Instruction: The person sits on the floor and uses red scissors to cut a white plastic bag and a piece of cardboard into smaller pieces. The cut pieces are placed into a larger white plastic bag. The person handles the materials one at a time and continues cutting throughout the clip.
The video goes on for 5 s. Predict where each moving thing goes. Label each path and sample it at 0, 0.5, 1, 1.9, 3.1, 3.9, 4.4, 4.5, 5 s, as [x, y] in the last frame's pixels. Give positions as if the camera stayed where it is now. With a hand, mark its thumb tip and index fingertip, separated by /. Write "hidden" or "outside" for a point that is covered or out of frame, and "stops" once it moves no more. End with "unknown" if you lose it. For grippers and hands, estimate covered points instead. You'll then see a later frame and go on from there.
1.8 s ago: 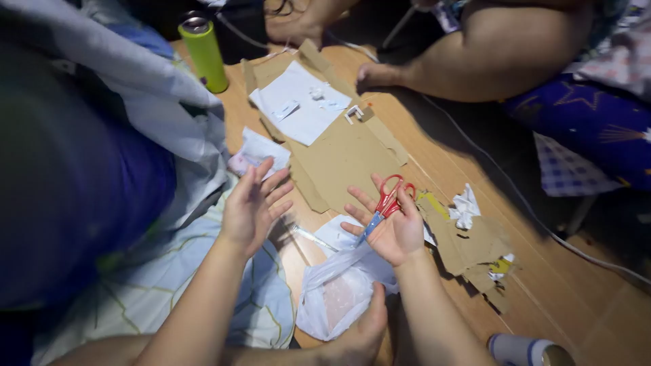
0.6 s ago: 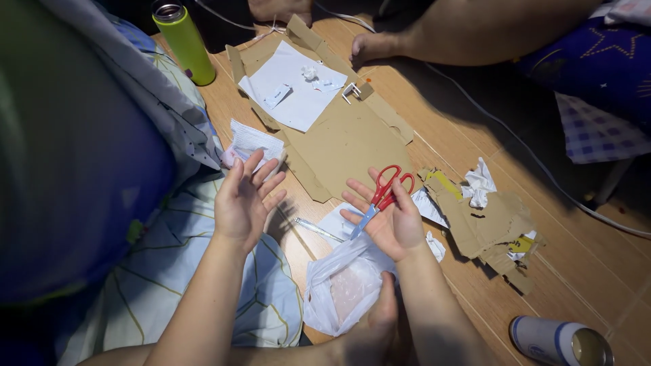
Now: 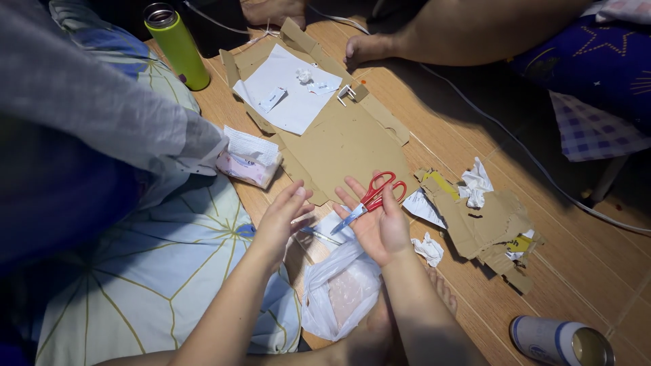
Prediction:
red-handled scissors: [368, 201] [356, 200] [332, 187] [359, 211] [440, 187] [363, 189] [374, 213] [374, 211] [398, 213]
crumpled white wipe: hidden hidden hidden hidden hidden [317, 213] [313, 205] [310, 204] [331, 208]
left hand: [299, 191]/[301, 183] [329, 218]/[332, 206] [305, 201]/[308, 198] [322, 208]/[329, 205] [323, 213]/[320, 203] [314, 211]/[314, 205] [313, 211]/[309, 201] [308, 207]/[306, 198] [323, 207]/[322, 202]
right hand: [390, 183]/[371, 168] [371, 184]/[355, 166] [355, 204]/[345, 185] [364, 224]/[366, 209] [449, 199]/[459, 185] [367, 209]/[374, 194] [392, 218]/[395, 219] [387, 209]/[391, 210] [332, 214]/[334, 206]

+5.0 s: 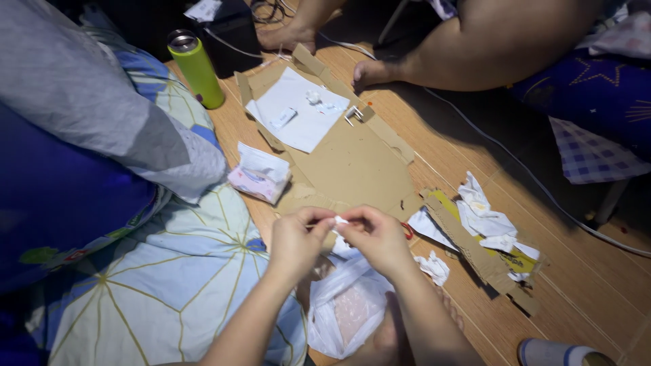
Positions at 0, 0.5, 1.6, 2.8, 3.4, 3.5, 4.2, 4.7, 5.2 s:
white plastic bag: [347, 307] [347, 307] [350, 286] [345, 274] stops
crumpled white wipe: [339, 222] [344, 223] [319, 212] [325, 250] [338, 255] [339, 257] [354, 253] [341, 250] [356, 247]
left hand: [331, 221]/[330, 216] [336, 220]/[336, 216] [319, 217]/[316, 210] [321, 256]/[318, 245] [336, 261]/[331, 251] [337, 259]/[333, 249] [325, 267]/[324, 260] [340, 264]/[330, 255] [330, 260]/[322, 259]
right hand: [340, 228]/[341, 220] [358, 223]/[359, 220] [357, 229]/[362, 229] [364, 252]/[368, 218] [342, 262]/[342, 256] [347, 258]/[345, 256] [391, 229]/[384, 236] [355, 239]/[352, 239] [384, 222]/[385, 223]

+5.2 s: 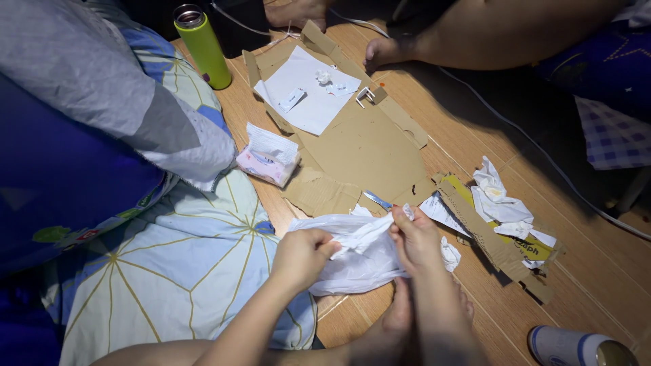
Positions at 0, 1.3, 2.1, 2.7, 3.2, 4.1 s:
crumpled white wipe: [366, 233] [400, 214] [416, 205] [363, 233] [356, 206] [358, 211]
left hand: [340, 245]/[332, 245] [337, 254]/[335, 245] [325, 251]/[328, 249] [359, 227]/[360, 214] [349, 225]/[345, 220] [320, 210]/[323, 211]
right hand: [396, 208]/[396, 210] [426, 201]/[423, 201] [469, 194]/[460, 200] [377, 217]/[370, 216] [360, 223]/[364, 196] [404, 209]/[402, 207]

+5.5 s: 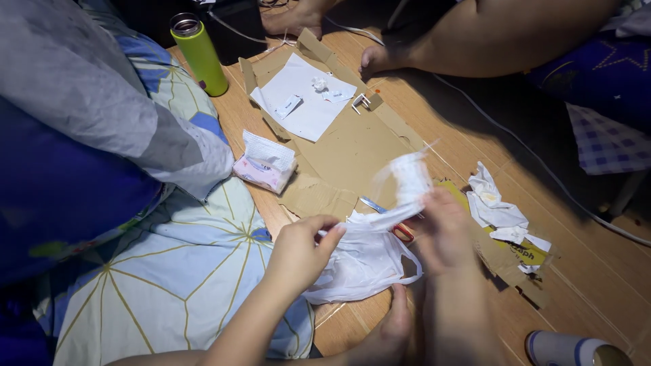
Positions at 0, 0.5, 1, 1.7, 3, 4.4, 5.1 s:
white plastic bag: [356, 264] [356, 264] [356, 264] [356, 264] [347, 261] [345, 239] [343, 260]
crumpled white wipe: [405, 193] [363, 209] [438, 208] [332, 256] [336, 252] stops
folded white napkin: [358, 216] [358, 216] [358, 216] [358, 216] [358, 216] [407, 179] [347, 214]
left hand: [340, 232]/[332, 222] [351, 240]/[348, 236] [312, 251]/[311, 253] [302, 250]/[303, 248] [293, 246]/[306, 236] [337, 266]/[342, 250] [306, 221]/[301, 219]
right hand: [429, 204]/[426, 196] [393, 205]/[386, 199] [498, 187]/[496, 188] [364, 266]/[357, 256] [378, 207]/[375, 206] [409, 201]/[417, 182] [370, 216]/[365, 204]

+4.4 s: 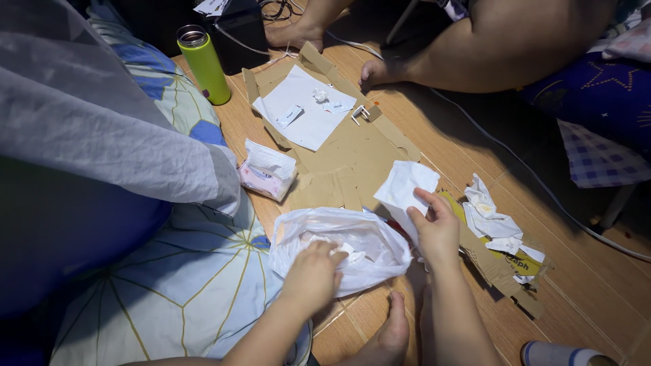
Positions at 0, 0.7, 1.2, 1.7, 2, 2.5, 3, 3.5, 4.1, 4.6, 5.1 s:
white plastic bag: [344, 249] [342, 270] [342, 270] [342, 270] [330, 256] [319, 253] stops
folded white napkin: [406, 190] [348, 224] [390, 191] [398, 198] [416, 195] [356, 193] [368, 207] [367, 214] [354, 217] [354, 217] [345, 221]
metal spoon: hidden hidden hidden [321, 232] [299, 196] [344, 213] [351, 244] [353, 247] [345, 249] [348, 250] [330, 272]
left hand: [337, 276]/[341, 260] [306, 230]/[302, 228] [314, 226]/[318, 222] [312, 227]/[313, 224] [271, 207]/[274, 200] [330, 244]/[338, 242] [347, 259]/[355, 266] [350, 258]/[352, 279] [344, 255]/[345, 274] [346, 252]/[348, 271] [342, 229]/[333, 215]
right hand: [408, 213]/[416, 194] [370, 226]/[365, 215] [406, 200]/[404, 201] [408, 203]/[410, 207] [419, 198]/[421, 199] [378, 190]/[370, 179] [363, 210]/[362, 198] [370, 205]/[361, 205] [359, 213]/[347, 216] [359, 212]/[354, 206] [347, 215]/[344, 206]

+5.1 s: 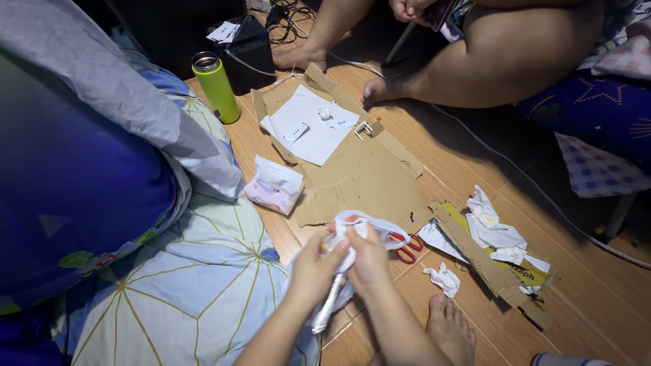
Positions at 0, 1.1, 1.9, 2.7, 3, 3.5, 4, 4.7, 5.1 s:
white plastic bag: [331, 269] [353, 288] [346, 269] [345, 290] stops
crumpled white tissue: [442, 280] [442, 280] [442, 280] [339, 254] [352, 267] [357, 272] [372, 263] [343, 283] [336, 284]
folded white napkin: [348, 234] [274, 228] [274, 233] stops
metal spoon: [335, 285] [285, 262] [284, 258] hidden hidden hidden hidden hidden hidden
left hand: [345, 242]/[337, 229] [278, 235]/[264, 231] [325, 299]/[340, 252] [344, 256]/[338, 253] [340, 260]/[334, 266] [338, 272]/[329, 276] [296, 272]/[289, 270] [334, 269]/[334, 264] [339, 264]/[331, 261]
right hand: [351, 229]/[347, 220] [402, 263]/[392, 249] [427, 240]/[436, 233] [341, 271]/[343, 255] [368, 262]/[367, 257] [376, 254]/[372, 252] [408, 243]/[408, 240] [354, 260]/[347, 253] [344, 261]/[346, 264]

